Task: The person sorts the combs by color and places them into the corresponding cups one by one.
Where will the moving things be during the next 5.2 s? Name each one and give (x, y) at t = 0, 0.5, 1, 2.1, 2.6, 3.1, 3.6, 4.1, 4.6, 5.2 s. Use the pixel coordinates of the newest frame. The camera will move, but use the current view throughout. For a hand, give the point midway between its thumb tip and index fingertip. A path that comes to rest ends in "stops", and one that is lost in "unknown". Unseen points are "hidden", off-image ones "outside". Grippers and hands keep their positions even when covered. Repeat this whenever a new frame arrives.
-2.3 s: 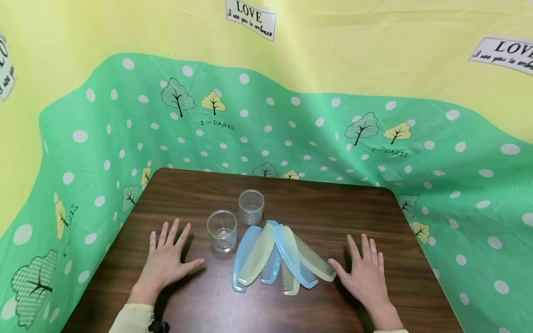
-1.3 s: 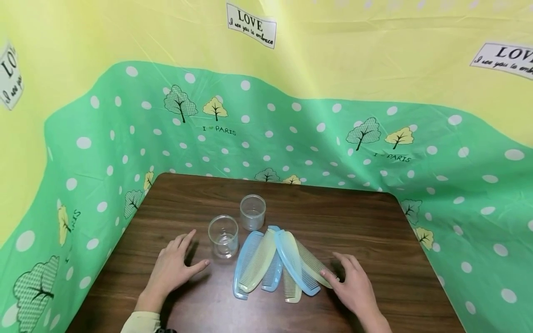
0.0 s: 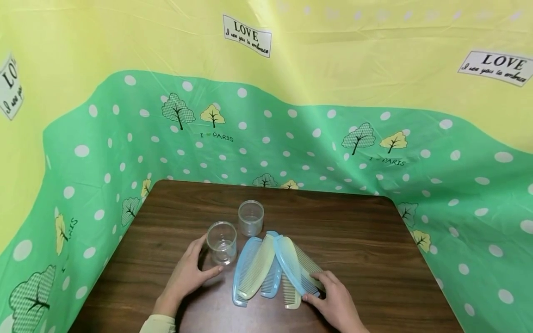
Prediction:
blue plastic comb: (294, 267) (294, 266) (293, 266) (293, 260) (293, 261) (287, 252) (282, 245) (274, 239) (264, 236) (253, 235)
right hand: (314, 288) (315, 285) (317, 284) (326, 270) (326, 264) (322, 253) (318, 244) (311, 237) (299, 233) (285, 230)

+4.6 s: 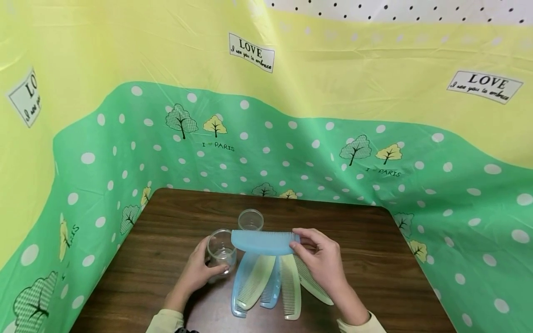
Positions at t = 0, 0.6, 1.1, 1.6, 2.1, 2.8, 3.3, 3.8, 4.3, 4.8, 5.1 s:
blue plastic comb: (265, 242) (255, 241) (249, 239) (245, 237) (240, 237) (234, 238) (232, 240) stops
right hand: (300, 240) (286, 236) (279, 231) (275, 226) (268, 223) (256, 220) (249, 222) (244, 225) (247, 226) (259, 226) (264, 230)

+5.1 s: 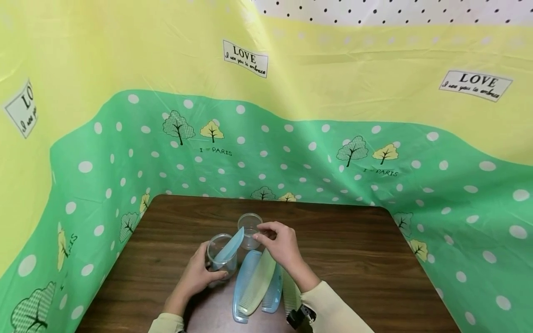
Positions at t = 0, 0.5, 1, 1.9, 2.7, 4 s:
right hand: (263, 233) (267, 240) (268, 246) (272, 252) (272, 255) (274, 258)

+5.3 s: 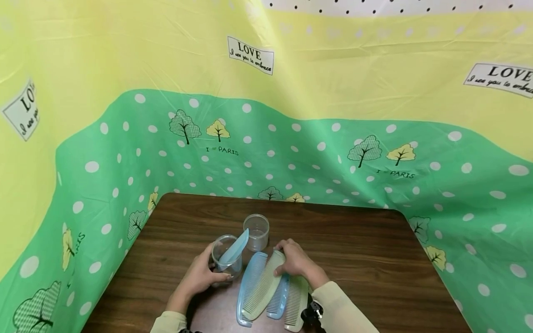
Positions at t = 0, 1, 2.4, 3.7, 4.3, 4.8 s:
pale yellow plastic comb: (265, 284) (267, 281) (267, 281) (272, 263) (275, 245) (278, 235)
right hand: (283, 263) (289, 255) (289, 253) (298, 242) (306, 228) (309, 221)

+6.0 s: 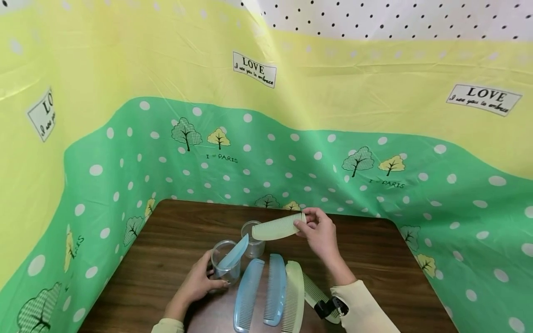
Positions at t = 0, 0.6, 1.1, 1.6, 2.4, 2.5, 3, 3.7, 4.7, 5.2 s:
pale yellow plastic comb: (278, 228) (275, 224) (269, 226) (268, 226) (264, 228) stops
right hand: (306, 218) (298, 212) (293, 213) (289, 212) (285, 213) (283, 213) (280, 215) (283, 219) (287, 230) (287, 240)

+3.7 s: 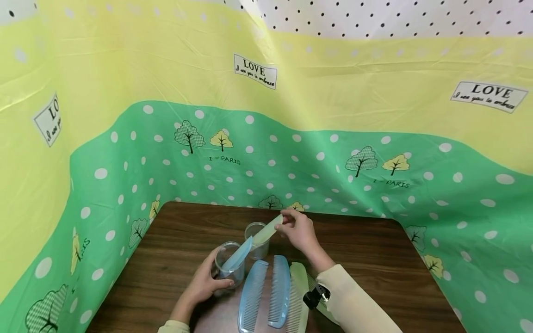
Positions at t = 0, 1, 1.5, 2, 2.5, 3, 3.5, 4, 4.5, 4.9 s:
right hand: (286, 220) (290, 231) (291, 241) (287, 251) (284, 257) (283, 261) stops

